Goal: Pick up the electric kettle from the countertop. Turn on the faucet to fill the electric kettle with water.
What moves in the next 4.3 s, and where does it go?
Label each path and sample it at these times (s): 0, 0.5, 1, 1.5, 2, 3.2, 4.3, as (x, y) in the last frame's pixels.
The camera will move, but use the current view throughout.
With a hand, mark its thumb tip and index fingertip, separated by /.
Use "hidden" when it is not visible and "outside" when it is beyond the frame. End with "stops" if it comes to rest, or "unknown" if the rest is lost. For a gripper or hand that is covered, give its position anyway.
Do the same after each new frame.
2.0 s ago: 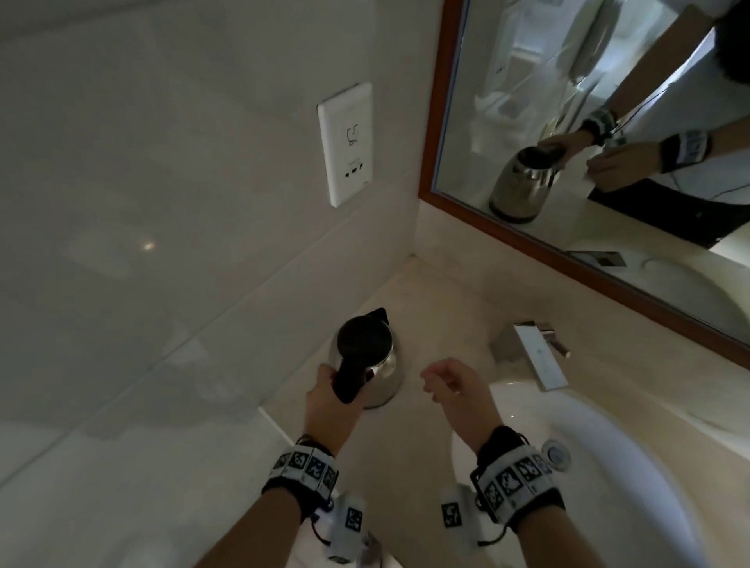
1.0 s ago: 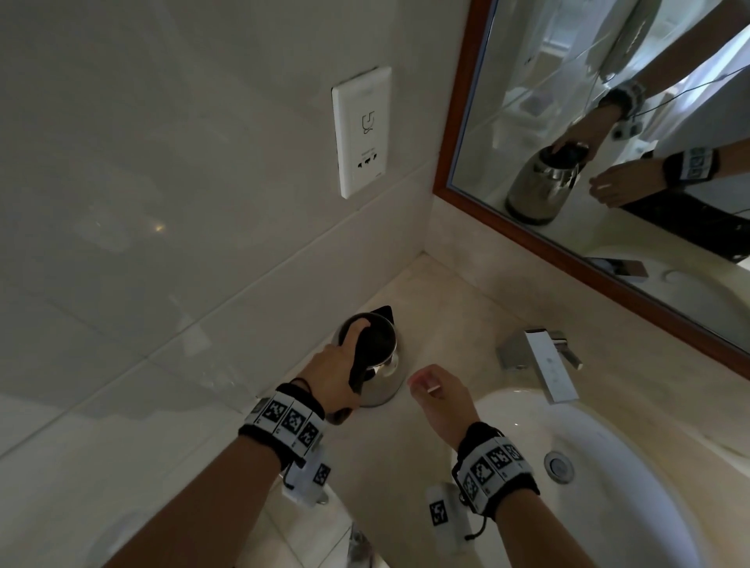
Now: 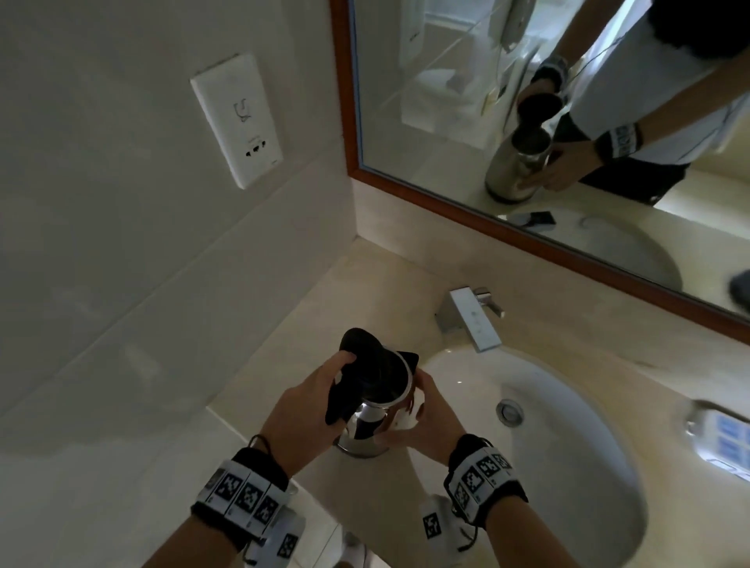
stainless steel electric kettle: (373, 396) (460, 436) (497, 425) (502, 402) (493, 391) (494, 391) (492, 397)
left hand: (345, 407)/(349, 354) (425, 439)/(416, 362) (471, 425)/(452, 358) (477, 403)/(460, 344) (465, 392)/(448, 333) (465, 394)/(447, 336) (469, 398)/(445, 339)
right hand: (374, 436)/(395, 363) (554, 381)/(547, 386) (516, 332)/(515, 337) (497, 313)/(506, 316) (503, 307)/(507, 309) (512, 306)/(512, 302) (503, 321)/(512, 306)

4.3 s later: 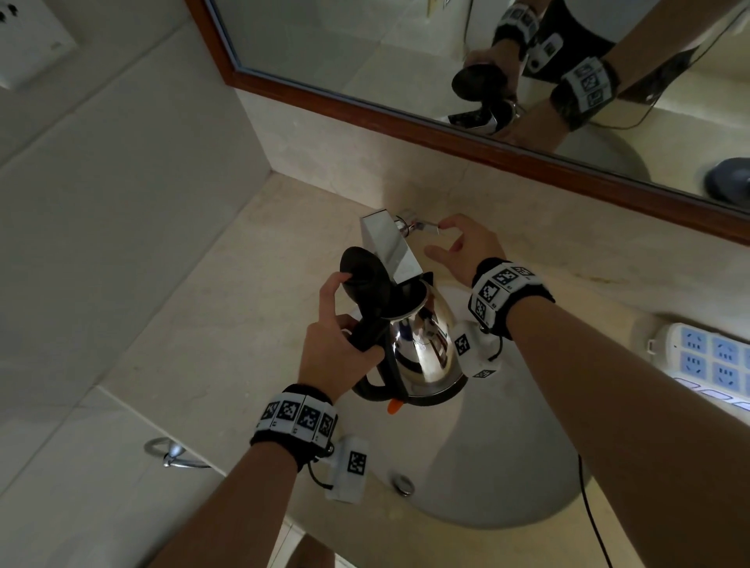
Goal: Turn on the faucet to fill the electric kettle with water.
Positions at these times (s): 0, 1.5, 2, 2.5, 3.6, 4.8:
right hand: (427, 245)/(440, 227) (428, 247)/(439, 225) (427, 247)/(440, 226) (430, 248)/(441, 226) (421, 252)/(440, 227) (419, 259)/(440, 224)

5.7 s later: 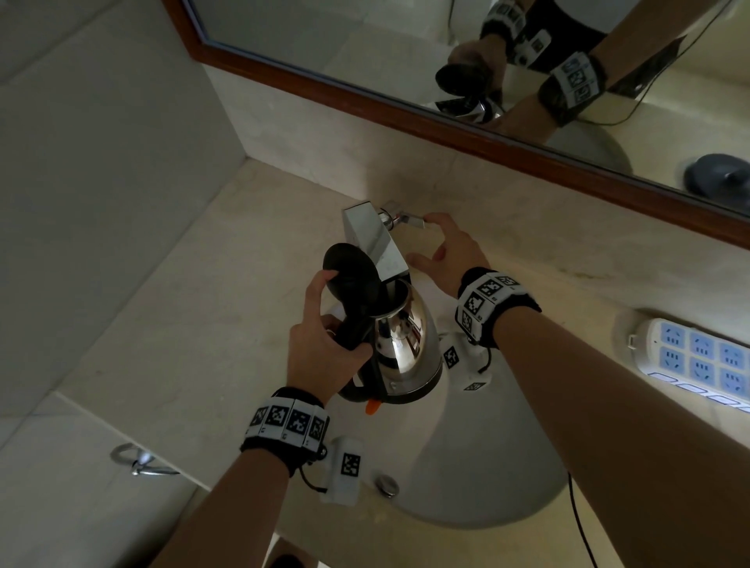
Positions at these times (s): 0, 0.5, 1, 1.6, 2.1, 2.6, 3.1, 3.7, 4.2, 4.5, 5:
right hand: (410, 254)/(427, 217) (413, 250)/(426, 217) (415, 250)/(426, 217) (418, 251)/(426, 217) (422, 225)/(427, 223) stops

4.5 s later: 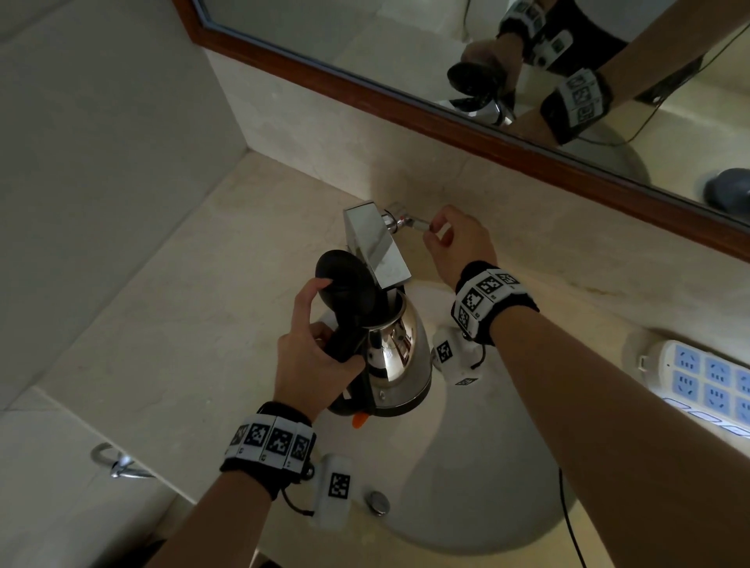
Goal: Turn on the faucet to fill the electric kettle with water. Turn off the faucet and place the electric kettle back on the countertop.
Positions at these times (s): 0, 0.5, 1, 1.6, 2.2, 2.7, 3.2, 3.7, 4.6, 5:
stainless steel electric kettle: (380, 344) (381, 345) (376, 341) (373, 347) (371, 381) (420, 442) outside outside outside outside
left hand: (360, 352)/(329, 279) (364, 353)/(337, 280) (360, 348)/(332, 275) (359, 352)/(332, 278) (353, 390)/(331, 307) (381, 487)/(383, 357) outside outside outside outside
right hand: (427, 230)/(433, 231) (427, 228)/(433, 231) (428, 229)/(431, 232) (436, 237)/(431, 230) (422, 351)/(416, 313) (463, 478)/(460, 377) outside outside outside outside

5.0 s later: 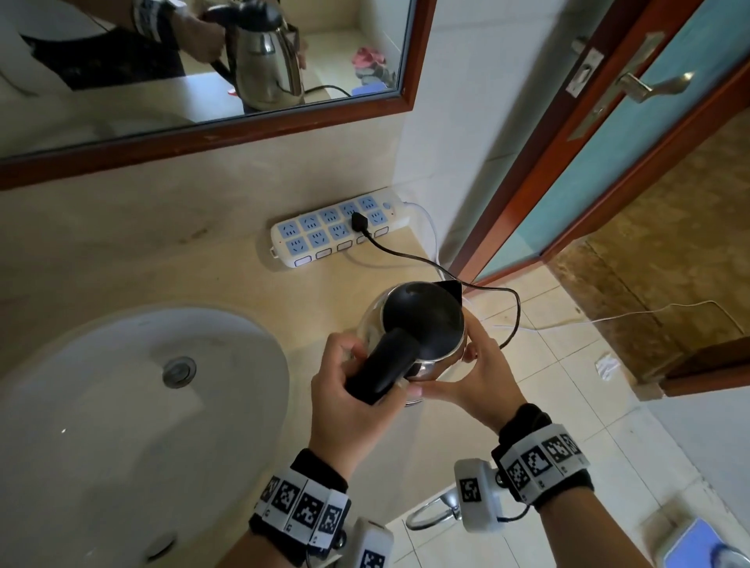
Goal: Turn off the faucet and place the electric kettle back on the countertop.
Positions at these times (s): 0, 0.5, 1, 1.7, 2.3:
left hand: (413, 386)/(367, 362) (391, 384)/(368, 368) (377, 409)/(357, 368) (330, 452)/(352, 392) (328, 466)/(352, 392)
right hand: (411, 391)/(439, 307) (469, 318)/(446, 334) (463, 322)/(443, 325) (401, 453)/(418, 434) (407, 469)/(423, 447)

